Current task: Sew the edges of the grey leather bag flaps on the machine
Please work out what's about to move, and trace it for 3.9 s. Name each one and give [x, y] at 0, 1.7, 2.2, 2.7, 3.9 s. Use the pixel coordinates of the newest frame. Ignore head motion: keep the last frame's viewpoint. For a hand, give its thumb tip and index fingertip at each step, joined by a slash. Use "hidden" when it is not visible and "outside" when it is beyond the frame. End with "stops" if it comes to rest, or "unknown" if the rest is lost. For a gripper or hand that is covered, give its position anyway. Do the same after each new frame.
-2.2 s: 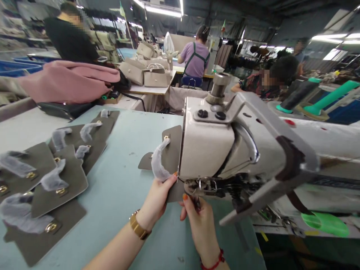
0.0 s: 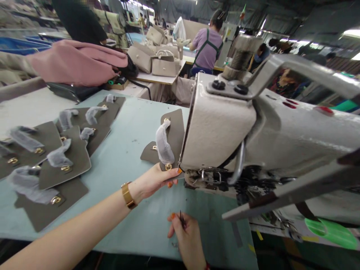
grey leather bag flap with wrapped handle: [170, 143] [155, 187] [152, 186] [155, 187] [129, 183]
grey leather bag flap with wrapped handle: [151, 153] [160, 154] [78, 191] [63, 189] hidden
small dark thread snips: [182, 221] [202, 228] hidden hidden [193, 204]
left hand: [181, 172]/[177, 176] [168, 155]/[176, 147] [81, 157]/[91, 147] [87, 149]/[92, 146] [177, 187]/[181, 176]
right hand: [175, 215]/[168, 225] [194, 219]/[188, 229] [175, 196]/[177, 190] [175, 200]/[176, 198] [184, 193]/[175, 201]

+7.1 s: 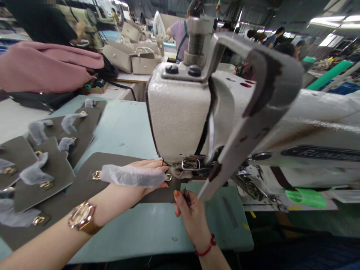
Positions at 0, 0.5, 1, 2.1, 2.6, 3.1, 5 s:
grey leather bag flap with wrapped handle: hidden [126, 172] [131, 170] [143, 177] [142, 177] hidden [140, 212]
small dark thread snips: [187, 198] [187, 188] [190, 184] [188, 184] [189, 207] [182, 231] [180, 188]
right hand: [177, 192]/[179, 212] [179, 182]/[181, 201] [179, 175]/[180, 195] [178, 175]/[178, 193] [178, 199]/[177, 217] [178, 225]/[179, 238] [169, 179]/[170, 196]

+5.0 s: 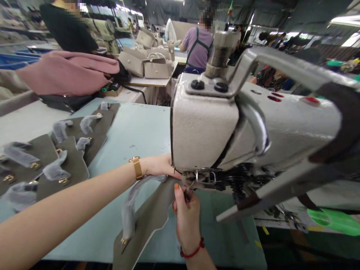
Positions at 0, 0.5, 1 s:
grey leather bag flap with wrapped handle: [147, 218] [178, 228] [177, 223]
small dark thread snips: [187, 195] [199, 195] [198, 229]
right hand: [177, 185]/[178, 203] [188, 191]/[192, 202] [187, 218]/[187, 236]

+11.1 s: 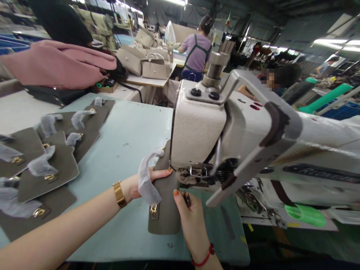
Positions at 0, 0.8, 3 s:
grey leather bag flap with wrapped handle: [164, 191] [164, 184] [171, 187]
small dark thread snips: [187, 200] [186, 194] [203, 194]
left hand: [168, 175]/[174, 173] [172, 169]/[175, 167] [177, 177]/[172, 165]
right hand: [176, 191]/[179, 208] [177, 185]/[180, 200] [191, 188]/[198, 202]

